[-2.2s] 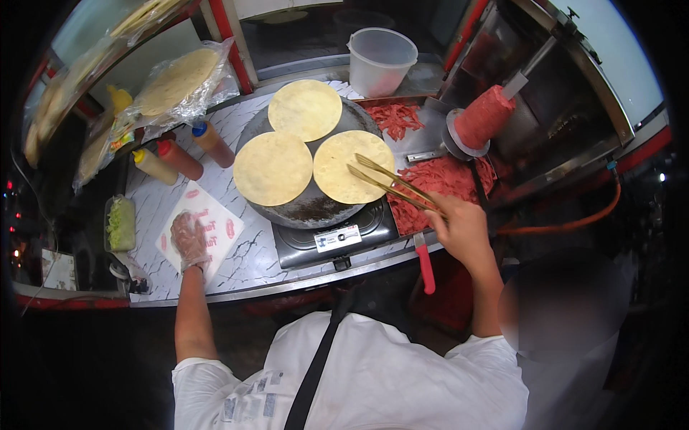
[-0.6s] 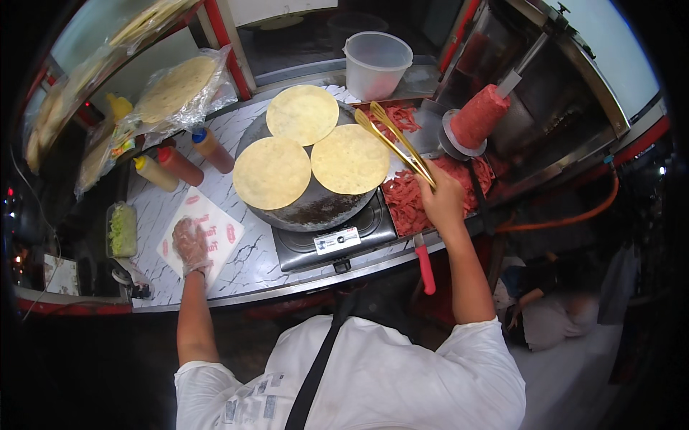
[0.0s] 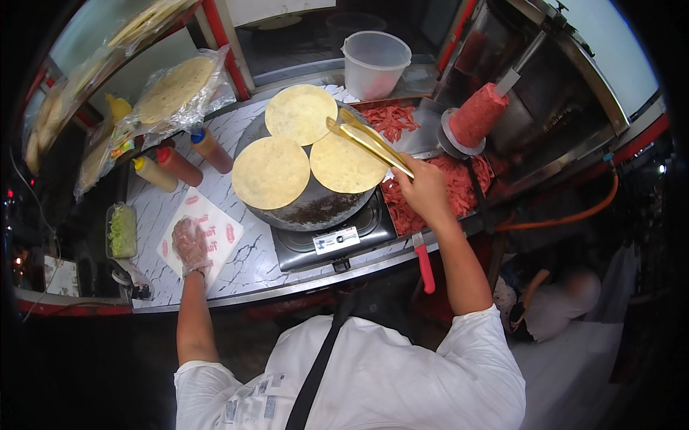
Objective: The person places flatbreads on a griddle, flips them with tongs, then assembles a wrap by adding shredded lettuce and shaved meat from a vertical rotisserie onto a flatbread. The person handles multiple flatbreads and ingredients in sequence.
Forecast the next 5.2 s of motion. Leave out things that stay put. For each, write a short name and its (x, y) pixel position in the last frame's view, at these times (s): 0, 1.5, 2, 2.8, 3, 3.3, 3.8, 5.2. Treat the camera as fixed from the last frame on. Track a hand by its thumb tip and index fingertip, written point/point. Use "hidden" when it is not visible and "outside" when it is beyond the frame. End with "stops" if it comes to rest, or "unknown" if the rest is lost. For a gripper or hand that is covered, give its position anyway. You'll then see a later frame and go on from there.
gold metal tongs: (371, 144) (404, 197) (395, 132) (388, 146) (373, 138) (369, 139) (335, 138) (306, 204)
right hand: (396, 169)/(400, 157) (456, 207)/(443, 188) (436, 165)/(434, 144) (412, 175)/(412, 161) (397, 160)/(400, 149) (391, 165)/(395, 150) (361, 160)/(364, 146) (361, 231)/(340, 209)

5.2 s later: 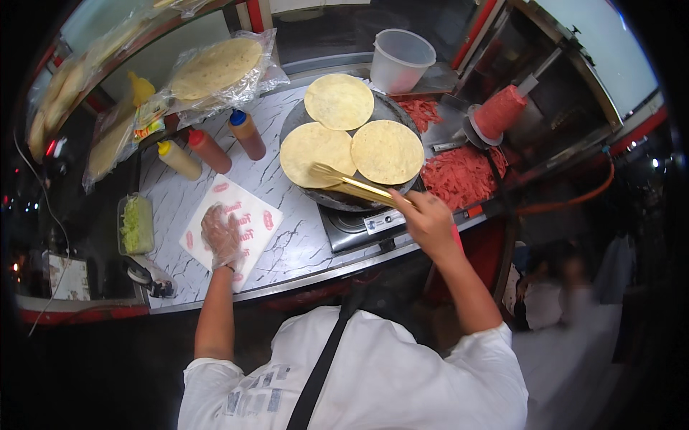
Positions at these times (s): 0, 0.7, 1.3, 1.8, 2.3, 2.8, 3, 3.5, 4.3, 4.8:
gold metal tongs: (357, 186) (366, 195) (379, 205) (426, 185) (429, 175) (424, 169) (426, 167) (422, 176) (433, 125) (380, 76)
round flatbread: (339, 102) (339, 102) (339, 102) (339, 102) (339, 102) (339, 102) (339, 102) (339, 102) (339, 102) (338, 63)
left hand: (231, 216)/(219, 206) (247, 220)/(238, 203) (247, 221)/(237, 204) (238, 222)/(230, 206) (227, 222)/(217, 207) stops
right hand: (408, 211)/(393, 190) (387, 227)/(393, 211) (399, 238)/(405, 223) (448, 219)/(453, 204) (454, 205)/(457, 188) (453, 195)/(454, 178) (455, 196)/(457, 178) (454, 201)/(453, 185) (462, 146)/(461, 146) (411, 88)/(405, 75)

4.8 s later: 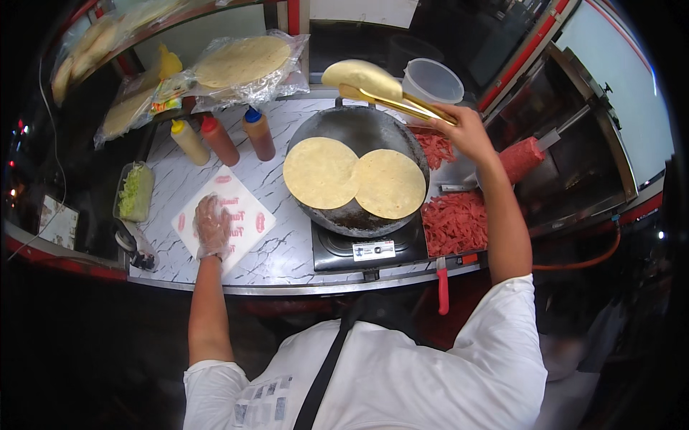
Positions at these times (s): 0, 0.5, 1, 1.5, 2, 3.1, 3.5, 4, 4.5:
gold metal tongs: (402, 103) (402, 145) (408, 155) (379, 124) (382, 126) (396, 149) (429, 208) (434, 210) (436, 200)
round flatbread: (362, 82) (356, 129) (362, 126) (366, 124) (365, 126) (359, 117) stops
right hand: (430, 121)/(427, 108) (427, 168)/(430, 153) (431, 176)/(433, 162) (399, 149)/(404, 140) (404, 151)/(410, 144) (417, 175)/(423, 161) (451, 234)/(456, 218) (460, 241)/(463, 226) (458, 229)/(462, 214)

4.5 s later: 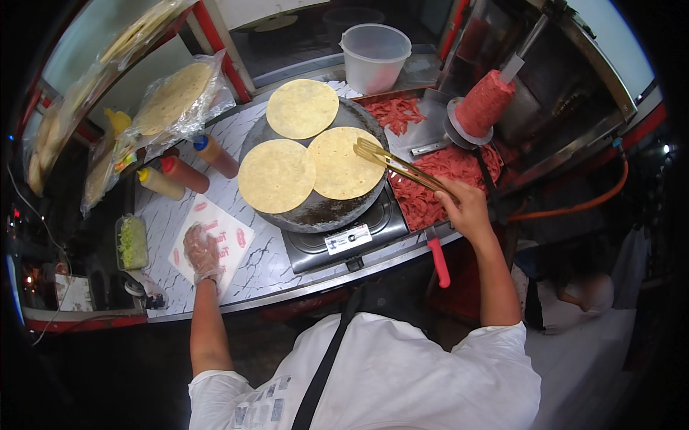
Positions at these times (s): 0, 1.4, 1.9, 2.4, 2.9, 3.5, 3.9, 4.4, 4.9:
gold metal tongs: (405, 169) (407, 171) (403, 180) (403, 176) (376, 202) (386, 171) (388, 184) (323, 122) (327, 181)
round flatbread: (277, 176) (277, 176) (277, 176) (277, 176) (277, 176) (277, 176) (277, 176) (274, 145) (276, 174)
right hand: (437, 193)/(437, 176) (442, 191)/(440, 173) (442, 202)/(441, 181) (440, 201)/(441, 180) (428, 218)/(416, 197) (424, 191)/(422, 170) (432, 206)/(423, 182) (373, 136)/(361, 116) (373, 200)/(368, 181)

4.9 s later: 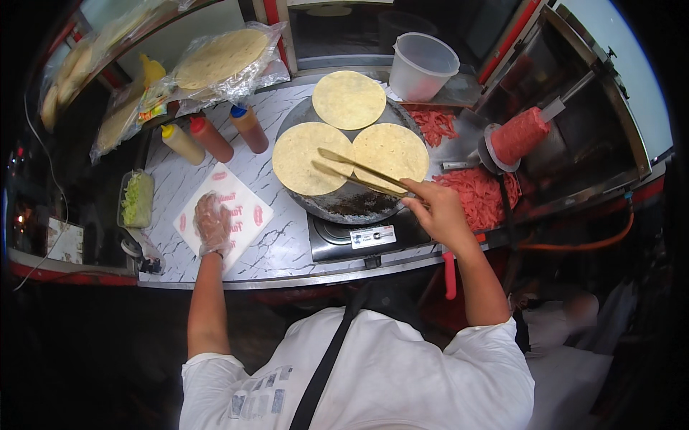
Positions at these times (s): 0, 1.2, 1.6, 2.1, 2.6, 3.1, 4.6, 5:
gold metal tongs: (364, 175) (272, 220) (270, 222) (267, 221) (265, 225) (249, 225) (243, 230) (243, 230)
left hand: (224, 208)/(214, 194) (161, 196)/(162, 189) (136, 193)/(135, 188) (130, 183)/(130, 187) (122, 185)/(121, 185) (221, 258)/(221, 249) (148, 210)/(157, 189) (141, 199)/(145, 180)
right hand: (405, 202)/(404, 184) (285, 253)/(290, 234) (275, 251)/(279, 231) (273, 251)/(277, 231) (269, 253)/(273, 229) (256, 256)/(245, 260) (296, 309)/(294, 290) (276, 293)/(278, 273)

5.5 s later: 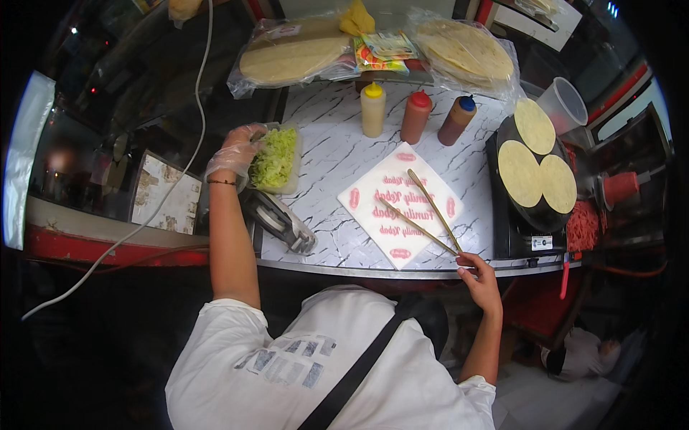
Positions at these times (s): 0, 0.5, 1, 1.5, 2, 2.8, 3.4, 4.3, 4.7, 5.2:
gold metal tongs: (424, 218) (425, 219) (428, 218) (421, 213) (463, 222) (548, 218) (543, 185) (527, 208) (576, 212) (567, 208)
round flatbread: (520, 173) (520, 173) (520, 173) (520, 173) (520, 173) (506, 169) (493, 153) (474, 161) (462, 154) (462, 154)
left hand: (262, 146)/(263, 134) (319, 159)/(316, 159) (306, 146)/(305, 149) (259, 141)/(258, 137) (291, 144)/(294, 128) (388, 195)/(385, 183) (387, 196)/(383, 182) (381, 196)/(377, 180) stops
right hand: (458, 270)/(459, 254) (461, 268)/(460, 255) (462, 263)/(464, 251) (439, 244)/(453, 226) (482, 262)/(494, 248) (571, 242)/(573, 226) (563, 215)/(568, 200) (551, 235)/(557, 222) (584, 239)/(588, 228) (578, 237)/(581, 228)

